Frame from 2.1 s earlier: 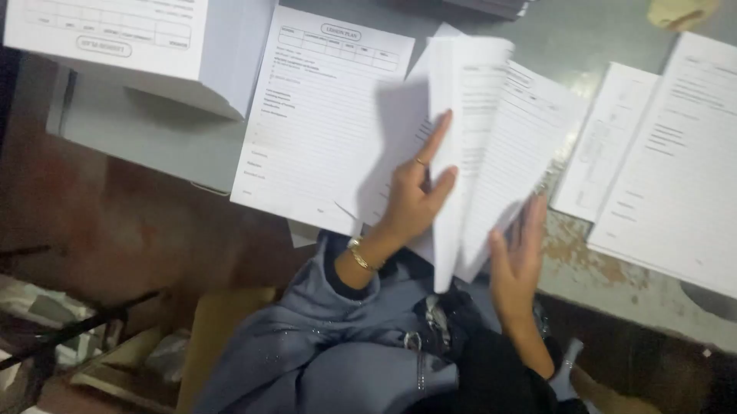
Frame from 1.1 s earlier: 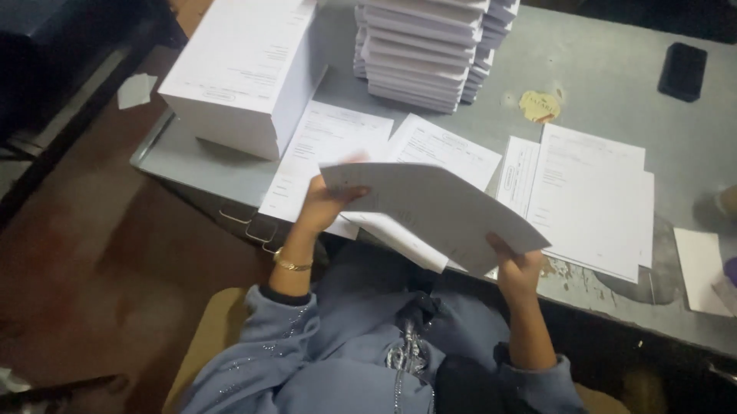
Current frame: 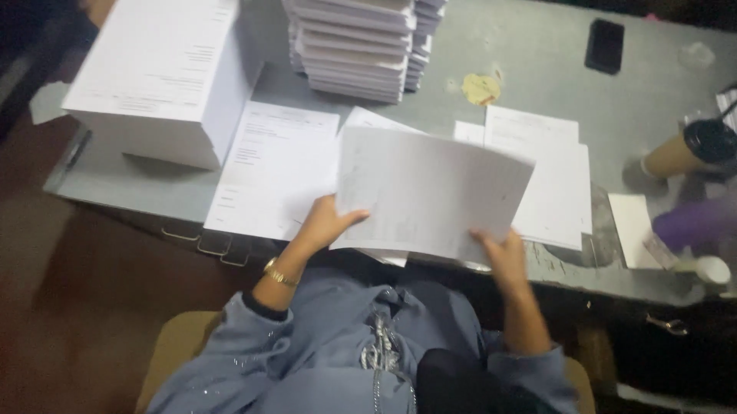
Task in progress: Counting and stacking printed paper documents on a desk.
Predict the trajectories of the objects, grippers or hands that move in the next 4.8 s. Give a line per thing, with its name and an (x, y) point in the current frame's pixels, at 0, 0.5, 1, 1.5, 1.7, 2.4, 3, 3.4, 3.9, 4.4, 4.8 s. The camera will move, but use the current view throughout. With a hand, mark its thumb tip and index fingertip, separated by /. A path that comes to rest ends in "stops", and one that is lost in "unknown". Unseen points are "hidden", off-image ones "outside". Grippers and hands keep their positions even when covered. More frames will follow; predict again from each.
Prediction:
batch of printed lesson plan sheets: (431, 192) (545, 161) (530, 169) (432, 136) stops
batch of printed lesson plan sheets: (371, 122) (371, 122) (371, 122) (371, 122) (371, 122) (384, 137) (387, 133) (384, 133) (383, 134) stops
left hand: (375, 212)/(357, 201) (490, 168)/(469, 170) (477, 181)/(454, 171) (377, 174)/(378, 177) (376, 175)/(380, 181) (372, 166)/(385, 166) (376, 166)/(386, 166) (366, 174)/(381, 168) (374, 179)/(378, 171) (364, 172)/(369, 154) (374, 185)/(377, 173)
right hand: (469, 228)/(481, 222) (583, 185)/(599, 190) (566, 195)/(611, 181) (412, 246)/(394, 264) (420, 229)/(390, 245) (369, 212)/(403, 183) (373, 224)/(405, 190) stops

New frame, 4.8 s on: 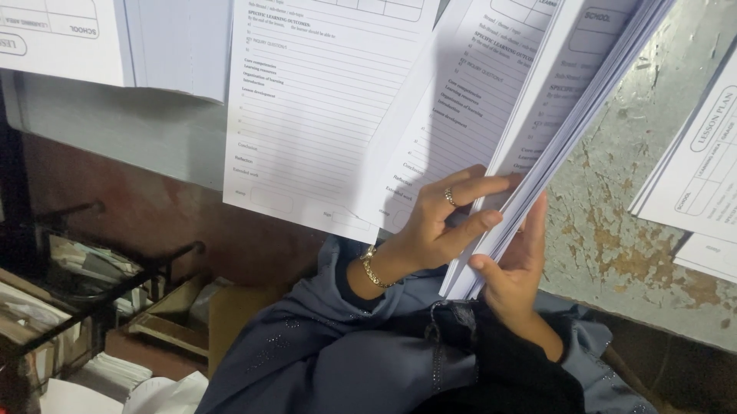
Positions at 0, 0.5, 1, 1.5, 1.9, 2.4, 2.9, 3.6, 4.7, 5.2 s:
batch of printed lesson plan sheets: (544, 132) (541, 133) (537, 133) (535, 129) (535, 130) (531, 130) (525, 130) (521, 129) (519, 129) (512, 134)
left hand: (496, 216)/(510, 182) (498, 218)/(513, 178) (481, 203)/(513, 178) (489, 205)/(512, 176) (501, 206)/(522, 170) (506, 209)/(523, 170) (504, 215)/(518, 174) (496, 202)/(517, 165) (510, 208)/(526, 167) (498, 200)/(523, 174)

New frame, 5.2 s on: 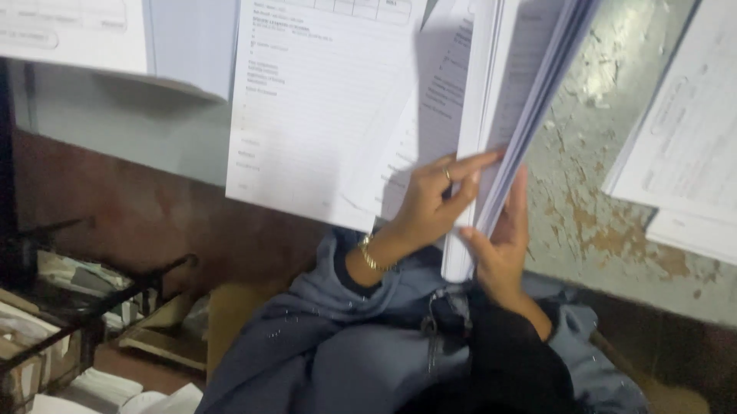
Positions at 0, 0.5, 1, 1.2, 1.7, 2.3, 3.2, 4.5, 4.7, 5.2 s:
batch of printed lesson plan sheets: (489, 121) (422, 221) (429, 390) (482, 327) (531, 278) (528, 224) outside (668, 190) stops
batch of printed lesson plan sheets: (428, 109) (428, 109) (428, 109) (428, 109) (428, 109) (428, 109) (428, 109) (479, 162) (492, 173) (498, 145)
left hand: (479, 179)/(500, 154) (410, 230)/(429, 194) (337, 337)/(122, 272) (370, 257)/(342, 233) (423, 270)/(400, 251) (446, 215)/(409, 176) (487, 186)/(500, 182) (509, 215)/(517, 194) (468, 208)/(500, 184) (476, 184)/(494, 156)
right hand: (458, 223)/(529, 166) (396, 311)/(481, 281) (551, 333)/(542, 325) (603, 344)/(604, 332) (584, 268)/(620, 247) (589, 270)/(587, 253) outside (508, 240)/(542, 190) (448, 246)/(495, 192) (444, 239)/(490, 184)

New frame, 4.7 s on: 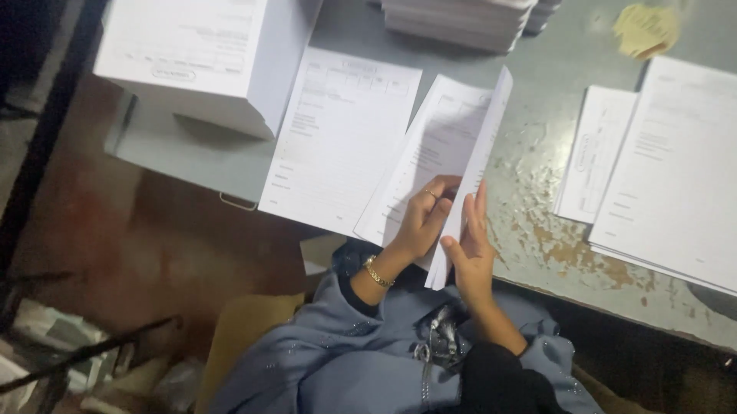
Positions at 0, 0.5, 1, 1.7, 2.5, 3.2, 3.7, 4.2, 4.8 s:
batch of printed lesson plan sheets: (466, 178) (459, 125) stops
left hand: (450, 193)/(471, 184) (455, 186)/(468, 171) (455, 193)/(463, 170) (445, 187)/(458, 171) (443, 185)/(458, 172) (447, 184)/(461, 166) (452, 193)/(459, 173) stops

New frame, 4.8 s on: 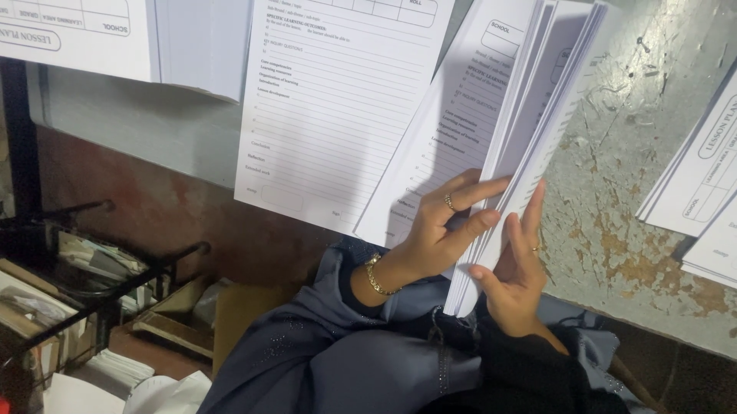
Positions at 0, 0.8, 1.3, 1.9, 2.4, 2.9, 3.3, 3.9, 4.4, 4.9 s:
batch of printed lesson plan sheets: (521, 156) (519, 158) (517, 158) (513, 158) (514, 159) (513, 158) (503, 164) (510, 201) (585, 377) (579, 277)
left hand: (494, 215)/(505, 183) (494, 214)/(505, 184) (498, 216)/(510, 179) (489, 204)/(512, 177) (500, 210)/(513, 177) (496, 210)/(509, 176) (492, 205)/(504, 173) (459, 260)/(417, 203) (425, 287)/(420, 274) (450, 243)/(439, 227)
right hand: (465, 264)/(514, 211) (464, 265)/(510, 212) (462, 264)/(506, 212) (460, 265)/(503, 213) (460, 264)/(503, 213) (464, 264)/(507, 210) (456, 303)/(522, 210) (511, 276)/(541, 252) outside (622, 319)/(673, 298)

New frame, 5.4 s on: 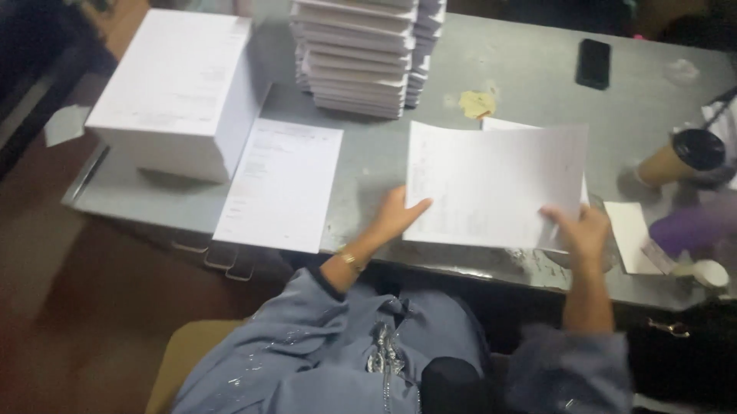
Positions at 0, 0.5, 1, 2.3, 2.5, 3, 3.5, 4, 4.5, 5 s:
batch of printed lesson plan sheets: (495, 186) (531, 176) (517, 183) stops
batch of printed lesson plan sheets: (280, 185) (280, 185) (286, 180) (366, 258) (375, 258) (385, 262) (381, 251) (385, 253) (384, 266) (383, 265)
left hand: (428, 202)/(426, 189) (476, 185)/(463, 192) (347, 198)/(340, 189) (305, 263)/(324, 265) (325, 274)/(331, 280) (335, 275)/(331, 284) (336, 260)/(334, 257) (335, 267)/(326, 256) (331, 268)/(326, 263) (341, 271)/(327, 266)
right hand: (543, 209)/(559, 211) (567, 192)/(592, 195) (479, 233)/(475, 232) (396, 280)/(399, 264) (403, 276)/(416, 271) (417, 273)/(428, 274) (418, 268)/(425, 260) (403, 269)/(421, 264) (409, 278)/(423, 274) (414, 279)/(423, 279)

